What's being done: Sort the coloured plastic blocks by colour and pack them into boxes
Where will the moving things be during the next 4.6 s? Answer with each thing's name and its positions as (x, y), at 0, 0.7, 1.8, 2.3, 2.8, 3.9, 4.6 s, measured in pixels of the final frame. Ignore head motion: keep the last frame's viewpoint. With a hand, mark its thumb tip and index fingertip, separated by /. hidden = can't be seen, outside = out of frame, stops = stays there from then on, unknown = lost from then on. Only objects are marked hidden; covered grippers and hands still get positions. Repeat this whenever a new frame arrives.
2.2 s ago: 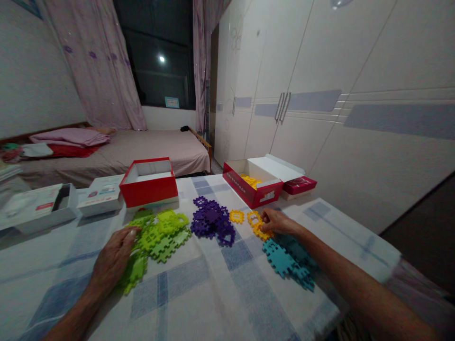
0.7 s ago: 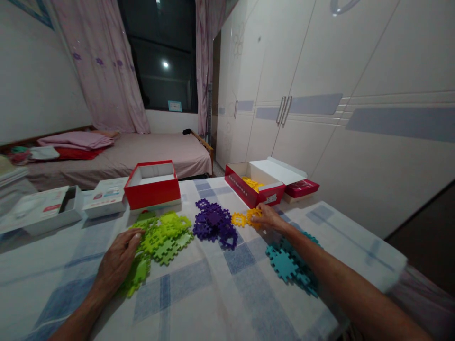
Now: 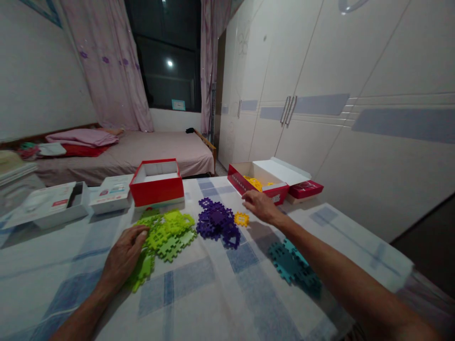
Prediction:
yellow square frame block: (242, 219) (261, 176) hidden hidden hidden hidden hidden
right hand: (245, 204)/(242, 199) (264, 176)/(271, 166) (275, 185)/(276, 170) (252, 186)/(256, 180) (247, 184)/(242, 176) (239, 175)/(246, 168) (239, 183)/(247, 177)

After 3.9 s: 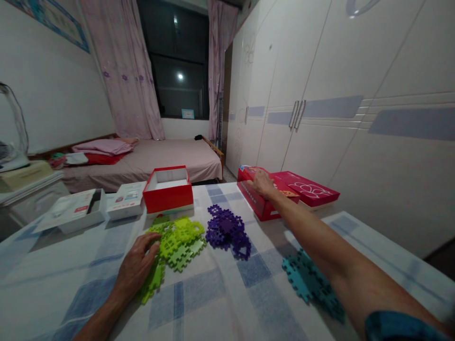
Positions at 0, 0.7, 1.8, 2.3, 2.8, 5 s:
red printed box with hinged lid: (264, 193) (266, 194) (276, 196) stops
plain red box with white interior: (168, 190) (168, 190) (168, 190) (166, 190) (165, 190) (385, 244)
right hand: (249, 181)/(255, 174) (248, 190)/(257, 184) (264, 190)/(266, 181) (187, 200)/(182, 181) (184, 197)/(182, 190) (427, 278)/(427, 277)

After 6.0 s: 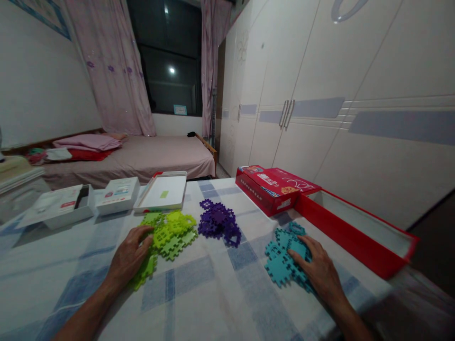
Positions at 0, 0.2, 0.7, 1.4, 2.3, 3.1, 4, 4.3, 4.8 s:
bunch of teal blocks: (299, 251) (302, 251) (302, 245) (337, 212) hidden hidden hidden hidden hidden
large bunch of teal blocks: (281, 260) (281, 260) (281, 260) (281, 260) (283, 260) (280, 263) (271, 258) (279, 238) (351, 195)
right hand: (293, 249)/(298, 237) (295, 247)/(304, 237) (298, 244)/(298, 229) (326, 211)/(335, 201) (284, 236)/(283, 227) (275, 263)/(276, 258) (263, 265)/(267, 255) (274, 231)/(280, 230) (353, 178)/(358, 183)

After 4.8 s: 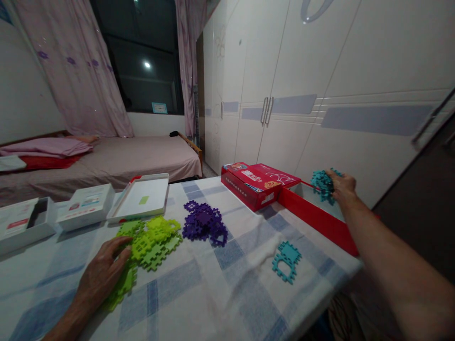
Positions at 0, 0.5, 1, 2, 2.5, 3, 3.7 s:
large bunch of teal blocks: (324, 185) (318, 208) (318, 208) (318, 208) hidden hidden hidden
small bunch of teal blocks: (287, 261) (285, 262) (286, 267) (286, 261) (314, 200) hidden hidden
right hand: (326, 168)/(330, 173) (284, 258)/(282, 233) (288, 259)/(283, 241) (288, 255)/(286, 249) (313, 201)/(319, 197) unknown

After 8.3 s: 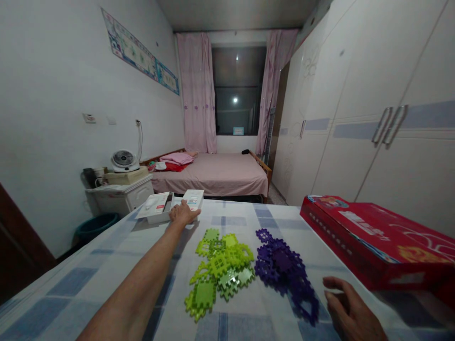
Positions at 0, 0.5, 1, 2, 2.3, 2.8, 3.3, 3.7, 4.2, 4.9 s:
small white box: (191, 207) (218, 208) outside outside outside outside outside outside outside outside
white card with QR code: (192, 199) (213, 199) outside (211, 244) (174, 245) (175, 258) stops
bunch of purple blocks: (285, 269) (285, 269) (285, 269) (285, 269) (285, 269) (285, 269) (285, 269) (285, 269) (290, 266) (314, 257)
left hand: (199, 210)/(184, 204) (208, 217)/(201, 203) outside/(248, 319) (199, 260)/(198, 243) (165, 253)/(165, 243) (221, 307)/(226, 283) (254, 339)/(257, 301) (268, 322)/(271, 268) (247, 305)/(256, 279) (244, 297)/(253, 281)
right hand: (327, 291)/(326, 283) (329, 293)/(324, 283) (336, 298)/(326, 285) (334, 298)/(325, 286) (334, 298)/(324, 286) (332, 297)/(324, 285) (331, 297)/(323, 286) (319, 277)/(315, 267) (274, 257)/(284, 239) (305, 240)/(303, 238)

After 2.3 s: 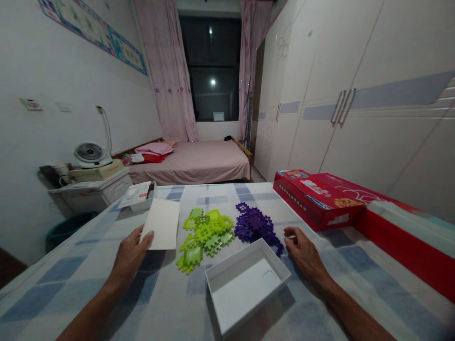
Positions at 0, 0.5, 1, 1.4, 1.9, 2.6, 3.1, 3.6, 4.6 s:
small white box: (247, 284) (247, 284) (253, 291) (253, 293) (245, 288) (245, 289) (250, 312) (249, 316) (248, 307)
bunch of purple blocks: (257, 225) (257, 225) (257, 225) (257, 225) (261, 225) (277, 214) (252, 285) (243, 291) (243, 291)
left hand: (154, 231)/(153, 224) (206, 257)/(210, 242) (231, 272)/(234, 250) (243, 262)/(246, 228) (227, 255)/(234, 237) (225, 250)/(232, 239) (225, 243)/(231, 237) (223, 240)/(231, 238) (226, 239)/(234, 236)
right hand: (289, 239)/(285, 233) (288, 238)/(285, 233) (288, 239)/(284, 234) (281, 228)/(280, 223) (250, 222)/(258, 207) (272, 203)/(272, 203) (246, 291)/(236, 266) (227, 286)/(221, 268) (256, 286)/(245, 239)

